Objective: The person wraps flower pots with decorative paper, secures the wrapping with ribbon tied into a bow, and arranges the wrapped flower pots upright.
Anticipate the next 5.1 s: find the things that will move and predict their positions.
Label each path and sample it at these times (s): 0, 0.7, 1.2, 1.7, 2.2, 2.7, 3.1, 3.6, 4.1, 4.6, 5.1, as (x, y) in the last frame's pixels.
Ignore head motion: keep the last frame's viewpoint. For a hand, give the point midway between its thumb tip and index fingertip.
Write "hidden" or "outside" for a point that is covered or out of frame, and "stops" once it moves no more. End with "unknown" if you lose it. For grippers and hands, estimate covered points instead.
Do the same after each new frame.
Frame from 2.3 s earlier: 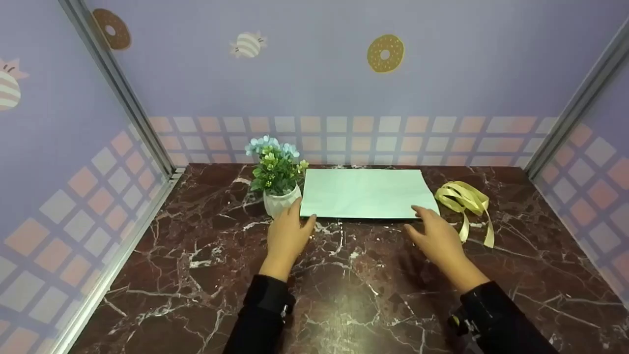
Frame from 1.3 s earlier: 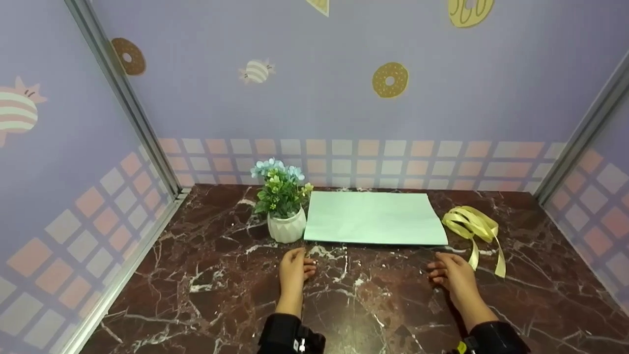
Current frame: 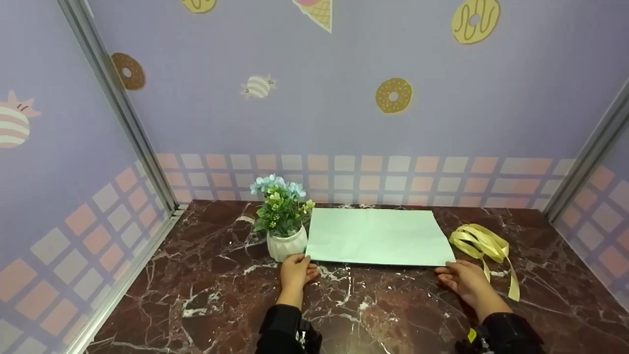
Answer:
light blue wrapping paper: (376, 236) (376, 238) (376, 240) (377, 240) (378, 239) (382, 234) (383, 231) (384, 229) (385, 228) (390, 231) (384, 249)

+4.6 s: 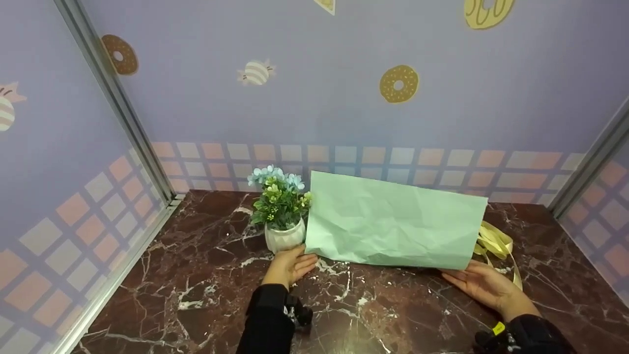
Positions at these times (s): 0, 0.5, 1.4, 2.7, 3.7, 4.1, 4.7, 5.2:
light blue wrapping paper: (391, 225) (385, 244) (379, 265) stops
left hand: (301, 242) (303, 244) (306, 254) (305, 256) (277, 224) (280, 225) (279, 220) (290, 220)
right hand: (452, 256) (445, 259) (440, 256) (420, 252) (400, 273) (400, 272) (401, 273) (395, 259)

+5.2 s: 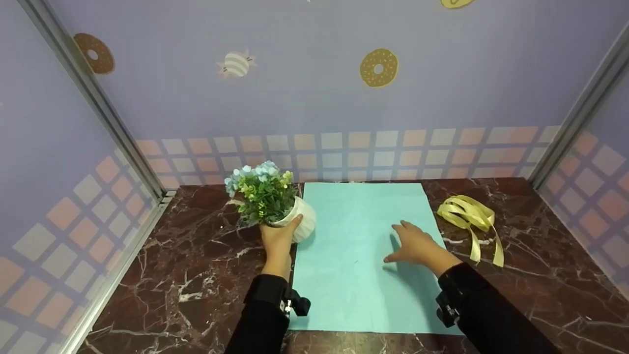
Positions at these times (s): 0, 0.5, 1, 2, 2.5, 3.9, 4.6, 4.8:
white pot with blue flowers: (274, 204) (292, 209) (304, 215) (312, 221) (308, 223) stops
left hand: (281, 208) (302, 212) (313, 217) (325, 226) (321, 228) (315, 229) (325, 200) (330, 198)
right hand: (384, 238) (350, 225) (335, 220) (336, 221) (332, 220) (354, 215) (411, 241) (415, 245)

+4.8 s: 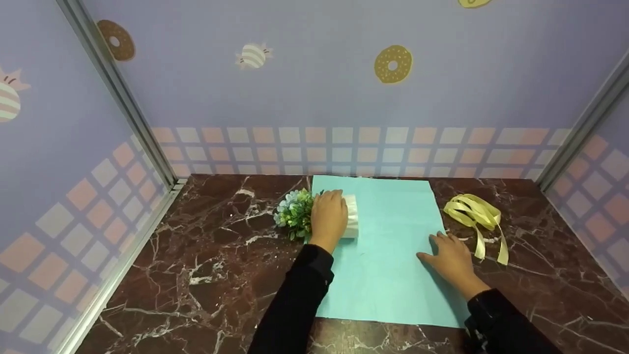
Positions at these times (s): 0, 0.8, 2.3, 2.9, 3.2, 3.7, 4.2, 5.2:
left hand: (339, 191) (340, 192) (340, 192) (340, 192) (342, 192) (367, 197) (432, 284) (436, 306)
right hand: (421, 241) (420, 241) (437, 238) (440, 235) (441, 233) (436, 224) (433, 216) (428, 200)

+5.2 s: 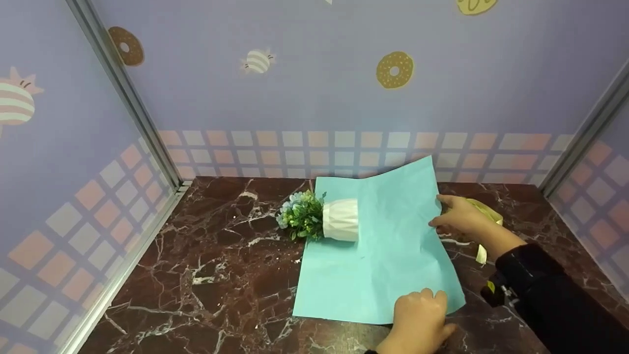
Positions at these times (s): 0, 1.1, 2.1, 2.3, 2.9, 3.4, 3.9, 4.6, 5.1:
light blue wrapping paper: (378, 246) (366, 245) (352, 244) (349, 243) (342, 243) (341, 243) (338, 244) (338, 245) (344, 244)
left hand: (436, 310) (389, 289) (364, 297) (359, 295) (336, 285) (328, 286) (325, 287) (309, 290) (328, 218)
right hand: (429, 204) (384, 176) (335, 197) stops

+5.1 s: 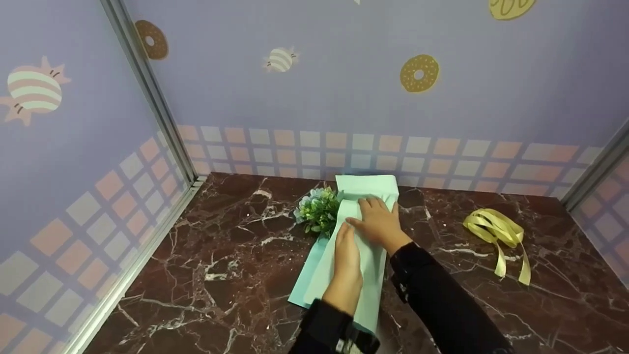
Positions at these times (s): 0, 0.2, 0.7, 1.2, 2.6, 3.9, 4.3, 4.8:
light blue wrapping paper: (361, 248) (360, 244) (350, 231) (364, 228) (360, 229) (367, 224) stops
white pot with blue flowers: (326, 213) (327, 213) (339, 196) (372, 189) (358, 185) stops
left hand: (346, 220) (348, 213) (349, 208) (358, 199) (349, 203) (356, 203) stops
right hand: (351, 204) (352, 204) (362, 202) (378, 210) (368, 202) (437, 208) (442, 216) (447, 216)

